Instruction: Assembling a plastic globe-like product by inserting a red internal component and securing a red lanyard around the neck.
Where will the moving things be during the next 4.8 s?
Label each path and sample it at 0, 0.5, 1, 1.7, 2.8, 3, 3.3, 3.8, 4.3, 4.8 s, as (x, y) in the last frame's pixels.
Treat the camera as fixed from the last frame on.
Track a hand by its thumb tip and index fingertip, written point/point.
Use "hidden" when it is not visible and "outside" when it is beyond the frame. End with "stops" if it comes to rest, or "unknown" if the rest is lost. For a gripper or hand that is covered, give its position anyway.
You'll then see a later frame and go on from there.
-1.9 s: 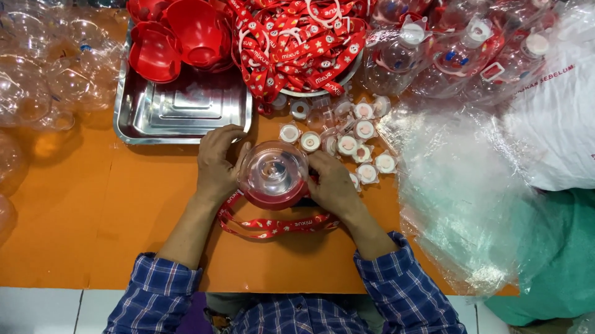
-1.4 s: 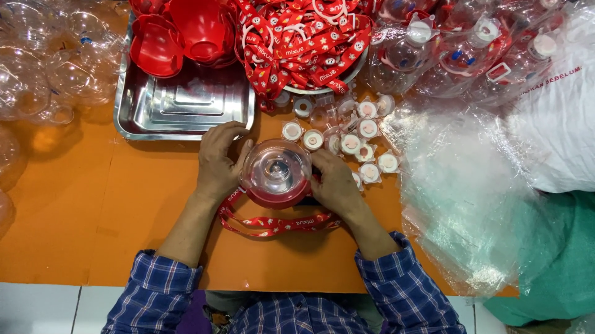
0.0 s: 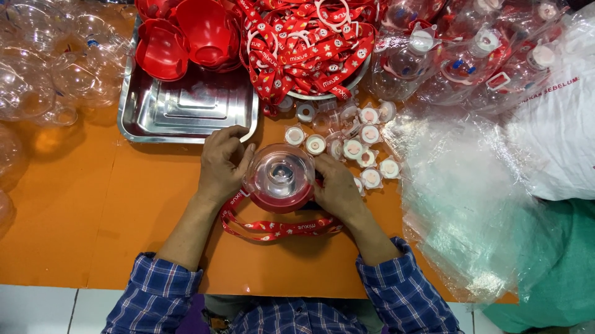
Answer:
clear globe bottle with red insert and white cap: (280, 177) (281, 178) (284, 200) (268, 182) (277, 178) (285, 181) (297, 184) (291, 180) (308, 175) (309, 177)
red printed lanyard: (279, 227) (279, 227) (278, 229) (291, 207) (280, 207) (283, 209) (276, 215) (241, 201) (243, 203) (267, 221)
left hand: (252, 145)/(243, 158) (224, 142)/(240, 145) (250, 181)/(274, 158) (284, 208)/(252, 145) (290, 211)/(271, 154) (269, 215)/(273, 159) (262, 198)/(279, 170) (194, 182)/(194, 174) (192, 185)/(203, 166) (215, 204)/(216, 178)
right hand: (299, 177)/(303, 173) (315, 162)/(305, 170) (314, 173)/(284, 168) (285, 212)/(287, 171) (286, 220)/(314, 156) (278, 219)/(307, 162) (275, 218)/(310, 157) (273, 207)/(304, 164) (288, 199)/(328, 158) (343, 201)/(359, 177)

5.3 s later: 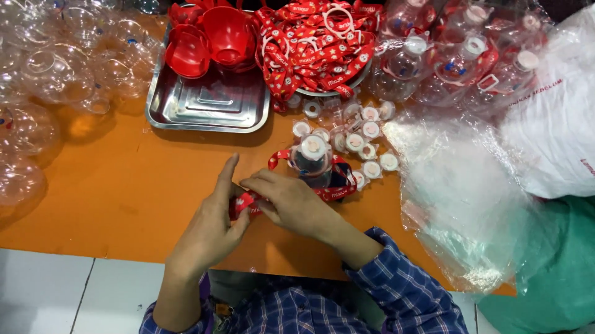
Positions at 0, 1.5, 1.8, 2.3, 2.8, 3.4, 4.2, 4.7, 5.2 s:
clear globe bottle with red insert and white cap: (312, 161) (312, 161) (312, 161) (312, 161) (312, 161) (312, 161) (312, 161) (312, 161) (339, 167)
red printed lanyard: (274, 188) (256, 189) (254, 195) (248, 202) (245, 207) (277, 212) (292, 212) (292, 220) (296, 194)
left hand: (245, 214)/(234, 159) (238, 190)/(232, 206) (237, 193)/(229, 212) (206, 188)/(218, 211) (232, 213)/(221, 183) (242, 210)/(250, 189) (242, 213)/(243, 197) (252, 210)/(247, 177) (239, 198)/(239, 174)
right hand: (257, 204)/(242, 188) (257, 188)/(249, 176) (250, 184)/(242, 173) (264, 168)/(259, 164) (261, 170)/(253, 159) (325, 169)/(338, 145) (350, 165)/(353, 152) (297, 252)/(302, 248) (354, 203)/(361, 197)

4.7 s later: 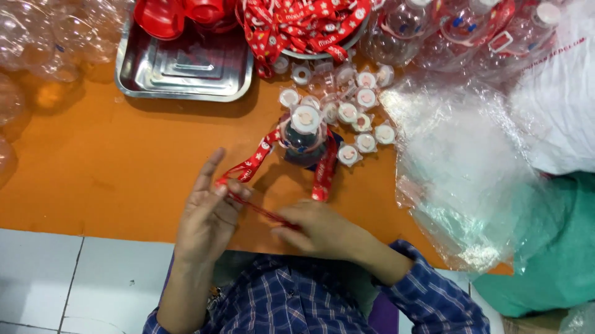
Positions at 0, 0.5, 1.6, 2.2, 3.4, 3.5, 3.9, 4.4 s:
clear globe bottle with red insert and white cap: (303, 135) (325, 142) (291, 148) (288, 141) (293, 141) (293, 128) (288, 110) (288, 110)
red printed lanyard: (270, 199) (277, 171) (288, 163) (286, 139) (298, 168) (307, 159) (308, 142) (298, 141)
left hand: (224, 188)/(220, 153) (213, 176)/(215, 149) (246, 124)/(267, 144) (250, 112)/(278, 161) (294, 172)/(269, 109) (295, 159)/(270, 93) (300, 140)/(257, 74) (228, 101)/(244, 91)
right hand: (274, 233)/(279, 229) (340, 180)/(347, 174) (306, 164)/(317, 124) (314, 125)/(317, 129) (301, 151)/(307, 117) (305, 131)/(308, 98) (328, 112)/(324, 83) (338, 111)/(330, 97)

